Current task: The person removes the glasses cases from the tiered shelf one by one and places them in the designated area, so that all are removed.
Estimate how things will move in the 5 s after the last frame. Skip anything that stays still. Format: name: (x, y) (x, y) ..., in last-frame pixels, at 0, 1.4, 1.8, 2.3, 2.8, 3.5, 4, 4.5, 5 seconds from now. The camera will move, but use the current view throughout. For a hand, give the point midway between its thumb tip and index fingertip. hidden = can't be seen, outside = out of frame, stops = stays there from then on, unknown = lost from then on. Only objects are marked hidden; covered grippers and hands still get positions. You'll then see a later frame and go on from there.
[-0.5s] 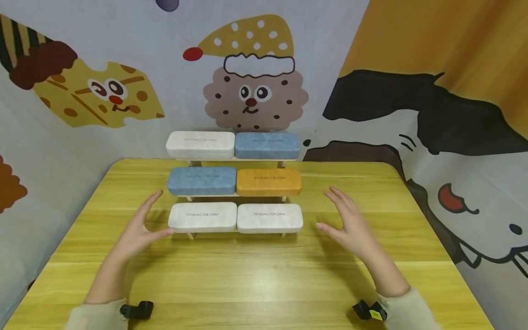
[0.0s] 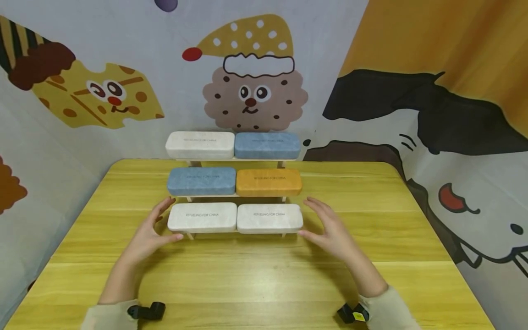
white glasses case: (270, 218) (270, 217) (270, 217) (272, 216) (277, 213) (285, 212) (298, 207) (316, 207) (333, 206)
right hand: (302, 217) (286, 219) (287, 220) (290, 220) (296, 218) (306, 216) (318, 212) (337, 210) (353, 206)

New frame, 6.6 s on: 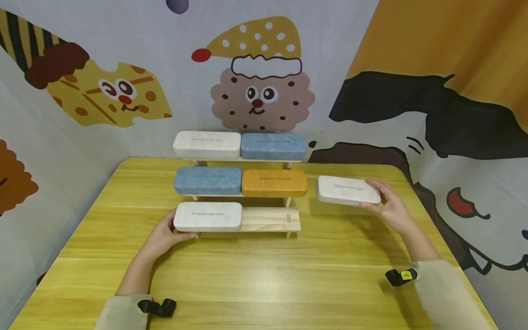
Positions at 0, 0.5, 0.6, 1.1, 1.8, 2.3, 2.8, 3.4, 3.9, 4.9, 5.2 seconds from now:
white glasses case: (349, 190) (340, 191) (338, 191) (331, 192) stops
right hand: (366, 193) (355, 193) (353, 193) (345, 192) (341, 191) (341, 191) (349, 184) (335, 188) (301, 208) (248, 223) (240, 220)

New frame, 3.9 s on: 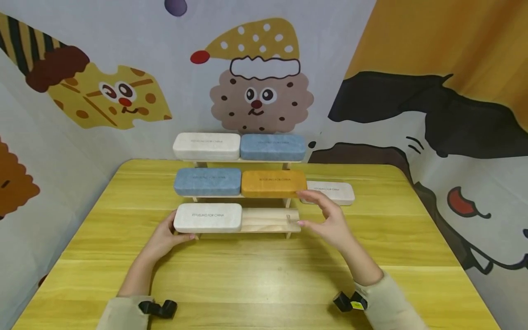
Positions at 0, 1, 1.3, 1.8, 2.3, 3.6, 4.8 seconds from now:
white glasses case: (208, 217) (208, 217) (208, 217) (208, 217) (208, 218) (212, 218) (228, 218)
right hand: (300, 208) (248, 223) (240, 221) (234, 217) (228, 220) (231, 219) (249, 221)

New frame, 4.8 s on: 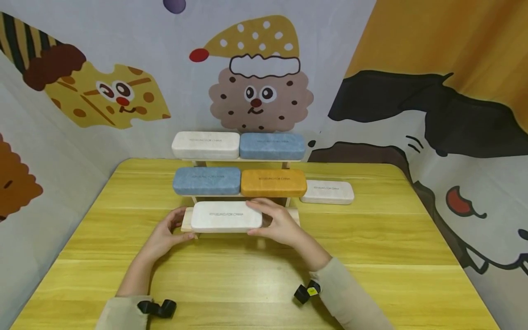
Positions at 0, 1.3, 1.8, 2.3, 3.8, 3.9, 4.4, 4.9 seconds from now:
white glasses case: (227, 216) (255, 219) (277, 218) (299, 217) (339, 216) (339, 215) (336, 214) (333, 213)
right hand: (248, 219) (279, 223) (301, 221) (323, 221) (360, 218) (360, 217) (355, 215) (352, 214)

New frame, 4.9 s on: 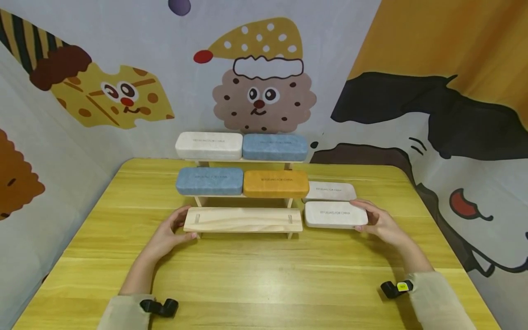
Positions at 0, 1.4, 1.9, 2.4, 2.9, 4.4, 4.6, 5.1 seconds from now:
right hand: (355, 216) (350, 217) (353, 212) (341, 197) (316, 189) (299, 182) (301, 183) (311, 185)

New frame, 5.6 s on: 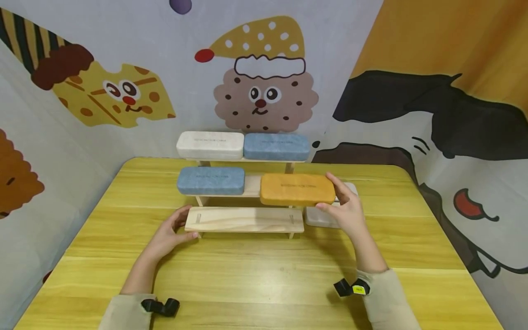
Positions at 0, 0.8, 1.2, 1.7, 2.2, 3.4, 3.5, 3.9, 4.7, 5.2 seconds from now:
orange glasses case: (298, 190) (321, 202) (332, 211) (343, 222) (345, 229) (343, 239) stops
right hand: (323, 189) (347, 203) (359, 213) (371, 224) (372, 231) (367, 240) (367, 240) (366, 242) (362, 244) (367, 242)

